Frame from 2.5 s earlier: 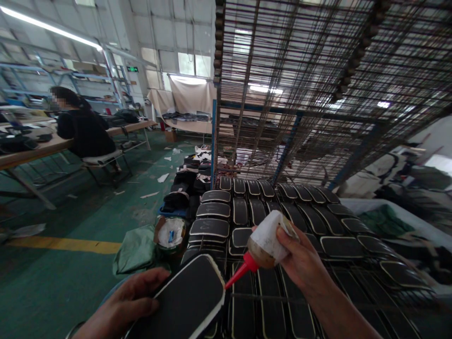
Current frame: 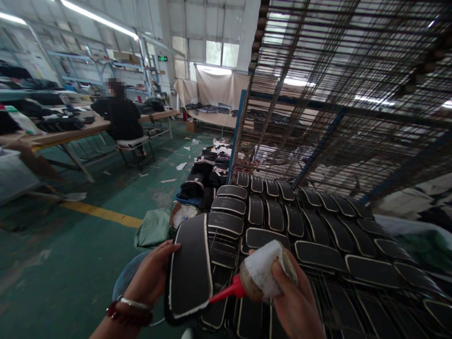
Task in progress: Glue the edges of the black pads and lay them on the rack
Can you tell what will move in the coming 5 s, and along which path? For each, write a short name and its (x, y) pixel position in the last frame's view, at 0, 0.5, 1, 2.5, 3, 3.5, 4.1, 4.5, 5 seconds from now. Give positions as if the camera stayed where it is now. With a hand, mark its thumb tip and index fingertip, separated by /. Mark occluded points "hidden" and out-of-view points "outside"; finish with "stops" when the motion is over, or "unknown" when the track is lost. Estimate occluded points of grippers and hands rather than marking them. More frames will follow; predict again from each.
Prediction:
glue bottle with red nozzle: (263, 273) (281, 259) (270, 281) hidden hidden hidden (289, 259) (310, 252) (308, 255)
black pad with white trim: (189, 266) (200, 257) (200, 255) hidden hidden hidden (203, 276) (207, 295) (207, 290)
left hand: (186, 248)/(182, 243) (188, 258)/(187, 245) (188, 257)/(189, 244) unknown
right hand: (276, 262)/(272, 246) (297, 255)/(294, 241) (288, 279)/(285, 258) unknown

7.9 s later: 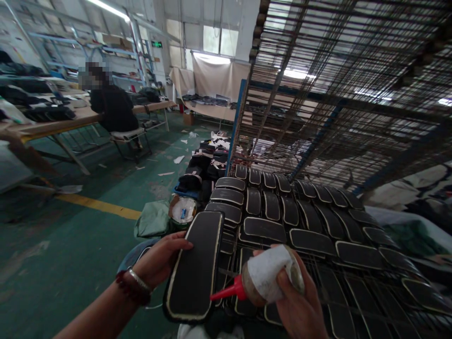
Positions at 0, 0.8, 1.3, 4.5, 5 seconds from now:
glue bottle with red nozzle: (268, 276) (260, 227) (269, 241) (332, 301) (327, 292)
black pad with white trim: (196, 266) (216, 259) (218, 261) hidden (212, 318)
left hand: (196, 248)/(203, 236) (212, 251)/(215, 237) (213, 258)/(220, 240) unknown
right hand: (282, 271)/(279, 248) (271, 218)/(269, 215) (275, 234)/(275, 220) (333, 299)/(329, 288) (326, 289)/(323, 282)

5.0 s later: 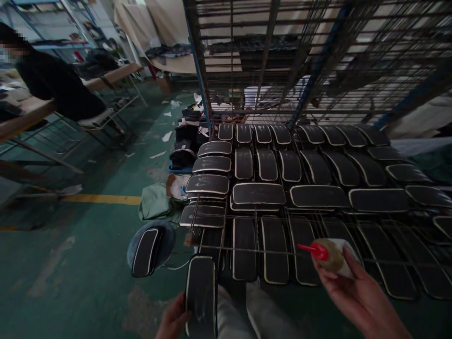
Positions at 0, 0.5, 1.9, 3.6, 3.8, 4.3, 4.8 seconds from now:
glue bottle with red nozzle: (335, 257) (332, 263) (332, 272) (330, 268) (329, 267) (300, 249) (275, 233)
black pad with white trim: (201, 298) (205, 267) (186, 253) (198, 242) (195, 244) (181, 245) (181, 245)
left hand: (192, 310)/(195, 291) (197, 288)/(199, 272) (197, 259)/(200, 251) (198, 250)/(200, 245) (191, 253)/(194, 251) (137, 278)/(137, 280) (148, 251)/(147, 252)
right hand: (334, 254)/(330, 245) (333, 257)/(329, 252) (330, 268)/(328, 262) (327, 267)/(328, 257) (329, 268)/(328, 255) unknown

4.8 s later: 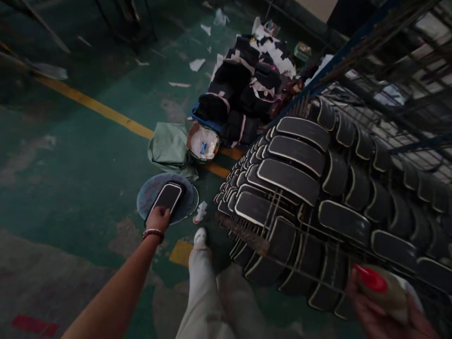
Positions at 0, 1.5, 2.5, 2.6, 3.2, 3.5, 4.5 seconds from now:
glue bottle with red nozzle: (385, 294) (372, 301) hidden hidden hidden hidden hidden
left hand: (171, 211)/(167, 210) (156, 206)/(154, 207) unknown
right hand: (395, 299)/(371, 279) (374, 295)/(367, 288) unknown

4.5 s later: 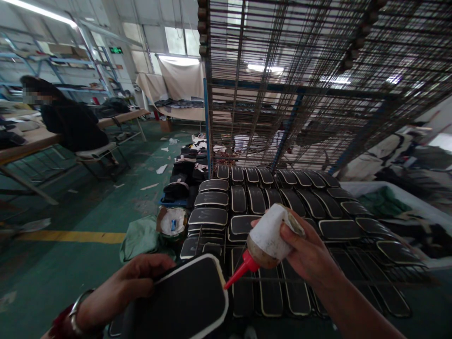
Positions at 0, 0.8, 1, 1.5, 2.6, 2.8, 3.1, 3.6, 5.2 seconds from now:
glue bottle with red nozzle: (270, 238) (273, 227) (270, 232) (266, 230) (273, 236) (270, 242) (266, 250) (256, 263) (259, 277)
black pad with white trim: (177, 303) (182, 283) (181, 286) (174, 304) (186, 285) (187, 286) (186, 288) (182, 290) (190, 247)
left hand: (157, 294)/(179, 279) (166, 290)/(178, 263) (165, 293)/(177, 265) (153, 306)/(172, 278) (174, 288)/(182, 263) (175, 285)/(182, 261) (177, 280)/(184, 257) (176, 267)/(181, 249) (176, 254)/(167, 250)
right hand: (282, 225)/(273, 210) (284, 215)/(282, 211) (282, 221)/(279, 214) (278, 218)/(273, 210) (285, 226)/(282, 219) (283, 232)/(278, 223) (278, 240)/(274, 229) (267, 254)/(264, 235) (277, 283)/(273, 248)

